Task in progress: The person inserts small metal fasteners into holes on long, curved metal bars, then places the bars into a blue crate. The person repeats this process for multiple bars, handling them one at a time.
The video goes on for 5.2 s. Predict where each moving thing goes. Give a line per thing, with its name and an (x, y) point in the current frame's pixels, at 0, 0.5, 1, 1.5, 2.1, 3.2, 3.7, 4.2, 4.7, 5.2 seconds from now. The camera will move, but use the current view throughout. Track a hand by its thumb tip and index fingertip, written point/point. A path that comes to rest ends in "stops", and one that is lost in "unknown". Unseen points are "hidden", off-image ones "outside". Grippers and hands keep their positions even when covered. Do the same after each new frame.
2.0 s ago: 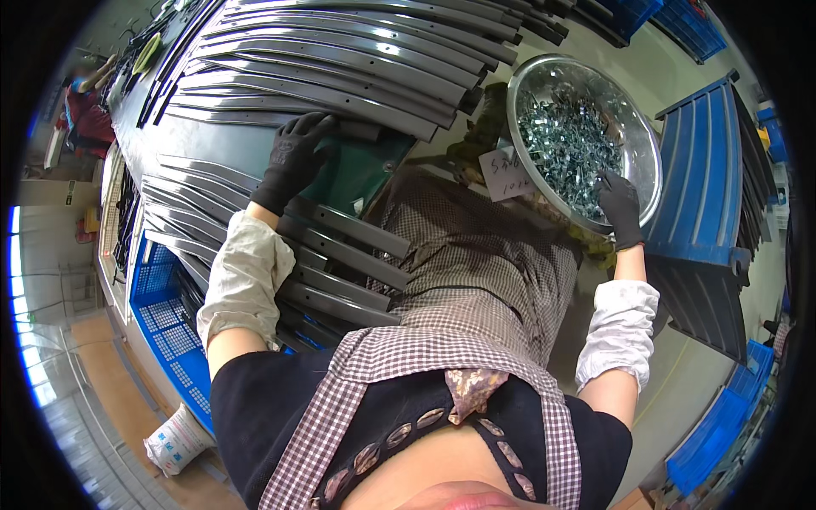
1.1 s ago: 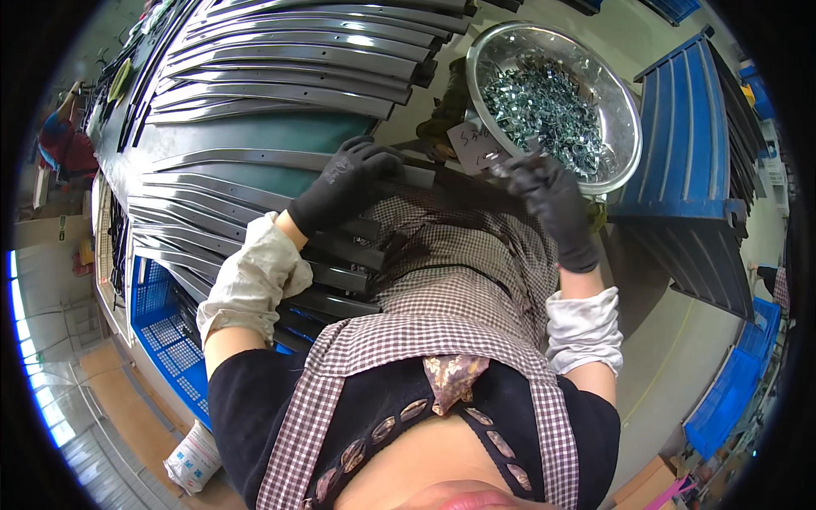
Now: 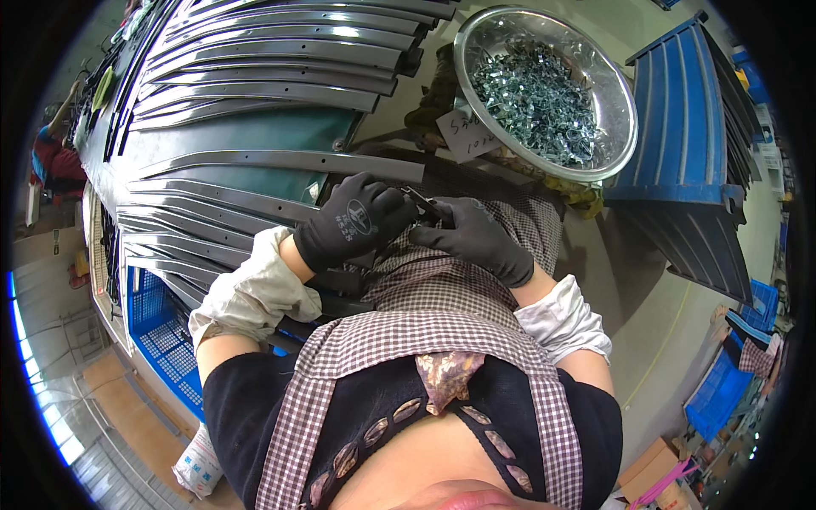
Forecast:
long curved dark metal bar: (281, 158) (281, 161) (280, 161) (276, 160) (236, 199) stops
long curved dark metal bar: (261, 89) (261, 89) (261, 89) (261, 89) (261, 89) (261, 89) (261, 89) (279, 167) stops
small metal pliers: (427, 208) (436, 194) (446, 190) (428, 196) hidden (444, 233) (440, 220) (429, 191) (444, 202) (465, 190)
small silver metal clip: hidden hidden hidden hidden hidden (417, 238) (421, 212) (409, 189) hidden hidden
left hand: (393, 221)/(409, 207) (372, 190)/(381, 156) (371, 190)/(383, 161) (370, 189)/(383, 160) (321, 258)/(336, 229) (405, 250)/(417, 229) (400, 242)/(426, 224) (371, 200)/(382, 172) (370, 199)/(383, 170) (370, 207)/(392, 174)
right hand: (412, 237)/(413, 223) (435, 203)/(439, 177) (453, 197)/(458, 192) (430, 207)/(437, 203) (561, 141)/(569, 126) (423, 254)/(418, 233) (434, 250)/(426, 218) (426, 198)/(430, 182) (450, 211)/(454, 204) (470, 198)/(477, 189)

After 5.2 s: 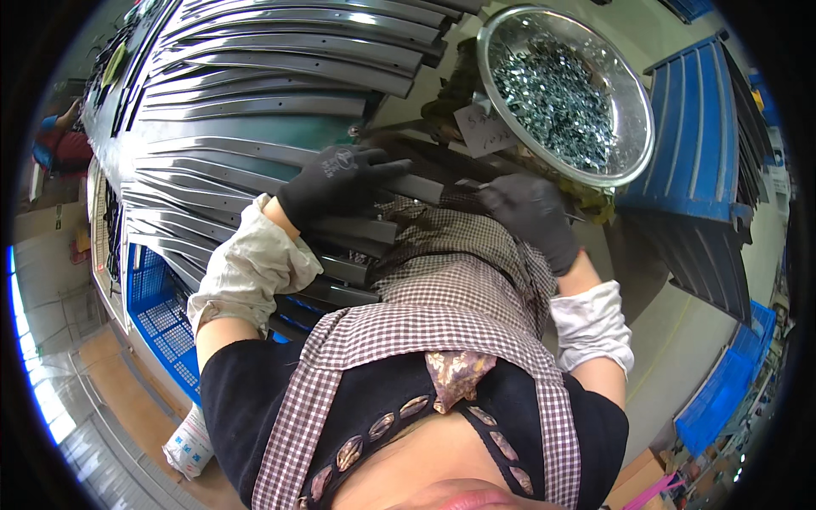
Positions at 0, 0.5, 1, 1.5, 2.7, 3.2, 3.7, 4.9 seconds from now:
long curved dark metal bar: (291, 156) (246, 180) (246, 180) (246, 180) (246, 180) (246, 180) (246, 180) hidden
long curved dark metal bar: (255, 106) (255, 106) (264, 125) (286, 141) (293, 141) (287, 143) (292, 145) (238, 177)
small metal pliers: (479, 186) (522, 157) (560, 132) (592, 111) (449, 204) (442, 183) (458, 194) hidden
left hand: (382, 196)/(407, 164) (333, 236)/(348, 211) (340, 140)/(341, 122) (387, 173)/(390, 160) (398, 219)/(428, 192) (386, 186)/(399, 155) (387, 179)/(401, 152) (329, 99)/(338, 69)
right hand: (485, 194)/(492, 186) (580, 142)/(583, 133) (589, 125)/(592, 122) (572, 111)/(573, 104) (438, 227)/(434, 202) (438, 188)/(438, 172) (461, 201)/(467, 198) (582, 129)/(584, 124)

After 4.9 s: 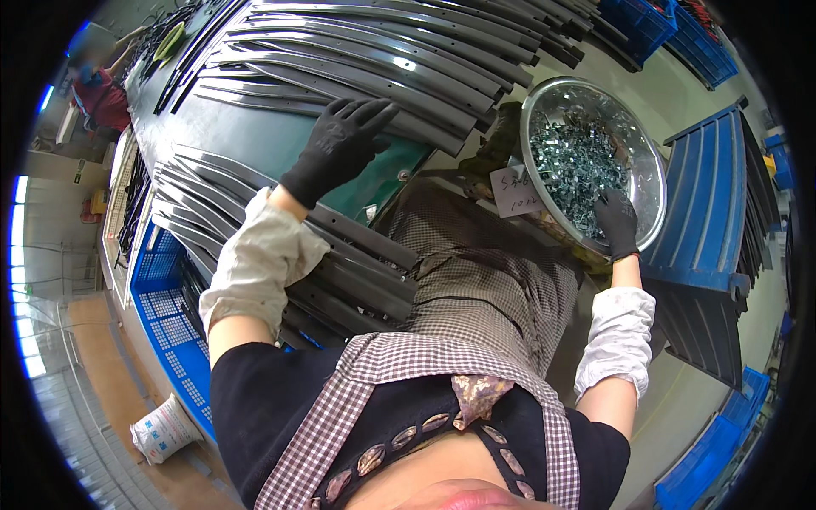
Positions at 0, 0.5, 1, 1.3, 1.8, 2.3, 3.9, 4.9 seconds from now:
long curved dark metal bar: (325, 110) (350, 139) (359, 163) (366, 172) (366, 172) (364, 172) (297, 220) (288, 196)
small metal pliers: hidden (590, 199) (543, 240) (496, 259) (485, 271) (489, 256) hidden hidden
small silver metal clip: hidden hidden (534, 234) (483, 253) (474, 264) (471, 251) hidden hidden
left hand: (385, 141)/(398, 115) (403, 195)/(411, 180) (427, 208)/(447, 181) (450, 281)/(468, 240) (442, 281)/(472, 271) (428, 232)/(448, 208) (373, 279)/(395, 257) (382, 205)/(391, 186)
right hand: (600, 200)/(603, 195) (582, 209)/(579, 205) (533, 250)/(528, 240) (479, 273)/(474, 264) (465, 298)/(465, 262) (482, 257)/(489, 237) (591, 210)/(603, 192) (599, 214)/(605, 211)

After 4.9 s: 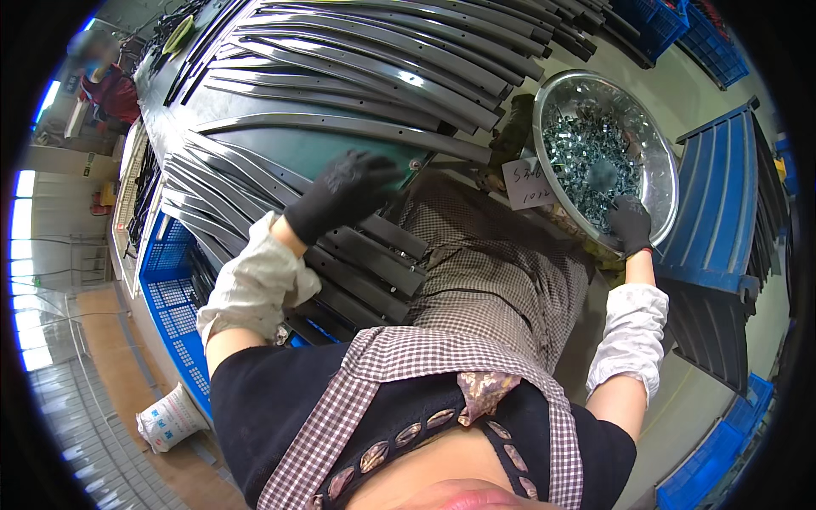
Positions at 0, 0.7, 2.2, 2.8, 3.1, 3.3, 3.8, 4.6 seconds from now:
long curved dark metal bar: (344, 125) (344, 125) (352, 153) (344, 172) (315, 199) (307, 189) (307, 189) hidden
long curved dark metal bar: hidden (363, 86) (363, 86) (363, 86) (363, 86) (363, 86) (352, 88) (336, 149)
small metal pliers: hidden (508, 256) (492, 237) (547, 214) hidden hidden hidden hidden
small silver metal clip: hidden (492, 254) (477, 227) hidden hidden hidden hidden hidden
left hand: (392, 194)/(402, 176) (444, 254)/(457, 237) (434, 211)/(449, 189) (429, 224)/(456, 203) (395, 261)/(425, 239) (378, 264)/(395, 249) (392, 128)/(407, 100) (428, 191)/(433, 181)
right hand: (611, 207)/(617, 204) (509, 264)/(504, 247) (497, 246)/(501, 240) (552, 218)/(559, 220) (602, 201)/(619, 189) (617, 203)/(620, 189) (615, 211)/(624, 202) (646, 196)/(645, 189)

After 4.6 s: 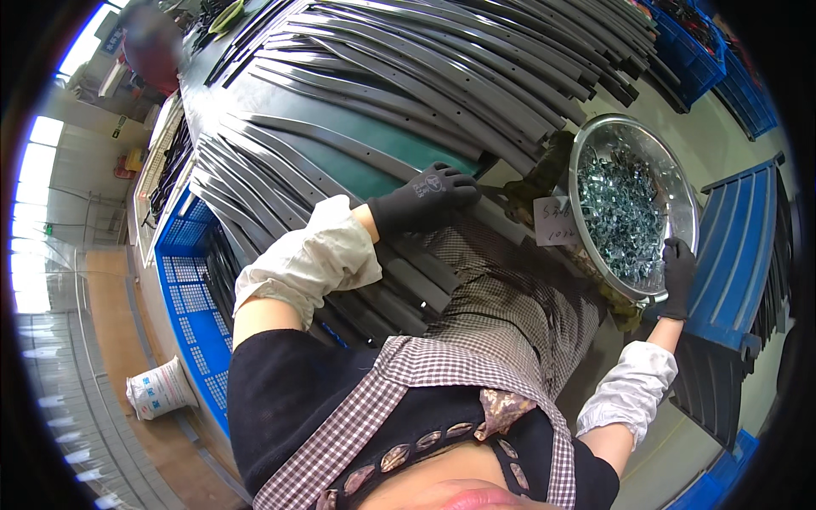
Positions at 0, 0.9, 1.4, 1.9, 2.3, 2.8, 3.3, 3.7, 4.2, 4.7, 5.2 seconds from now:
long curved dark metal bar: (380, 159) (400, 166) (400, 166) (409, 172) (420, 176) (428, 179) (384, 193) stops
long curved dark metal bar: hidden hidden (385, 108) (385, 108) (385, 108) (385, 108) (385, 108) (369, 108) (394, 140) (401, 160) (407, 168)
small metal pliers: hidden (540, 282) (516, 283) (517, 267) (523, 250) (511, 263) hidden hidden hidden (648, 243) (549, 267)
small silver metal clip: hidden (513, 291) (496, 274) (502, 256) hidden hidden hidden hidden hidden hidden hidden
left hand: (462, 215)/(469, 206) (479, 306)/(504, 288) (462, 290)/(494, 275) (464, 240)/(488, 218) (468, 237)/(488, 217) (466, 241)/(488, 221) (395, 179)/(389, 173) (399, 121)/(402, 94) (407, 157)/(414, 145) (412, 181)/(421, 171) (474, 276)/(478, 258)
right hand: (666, 249)/(667, 242) (519, 279)/(514, 265) (494, 307)/(494, 285) (512, 271)/(519, 248) (525, 264)/(529, 256) (510, 276)/(514, 264) (626, 246)/(642, 236) (628, 251)/(635, 242) (616, 255)/(624, 251) (638, 244)/(639, 240) (567, 266)/(560, 249)

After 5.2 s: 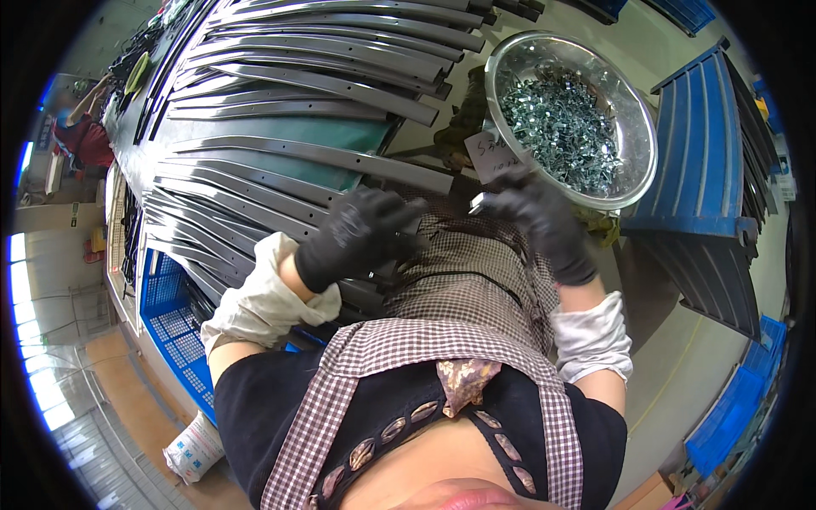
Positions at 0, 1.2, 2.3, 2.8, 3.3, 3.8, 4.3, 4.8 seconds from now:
long curved dark metal bar: (312, 153) (310, 155) (299, 159) (271, 177) (277, 179) stops
long curved dark metal bar: (278, 108) (278, 108) (278, 108) (278, 108) (278, 119) (300, 146) stops
small metal pliers: (490, 201) (447, 207) hidden hidden (592, 148) (496, 193) (452, 218) (458, 199)
small silver metal clip: (477, 201) (427, 208) hidden hidden hidden hidden hidden hidden
small silver metal clip: hidden hidden hidden hidden hidden hidden (434, 244) (444, 191)
left hand: (414, 235)/(412, 216) (398, 194)/(412, 170) (393, 205)/(422, 181) (355, 261)/(375, 237) (339, 136)/(348, 112) (395, 182)/(396, 164) (403, 249)/(436, 230) (399, 190)/(412, 160)
right hand: (509, 194)/(496, 179) (459, 207)/(455, 181) (522, 171)/(534, 173) (575, 164)/(582, 156) (577, 151)/(587, 155) (477, 206)/(470, 199) (438, 258)/(430, 226) (455, 218)/(455, 194)

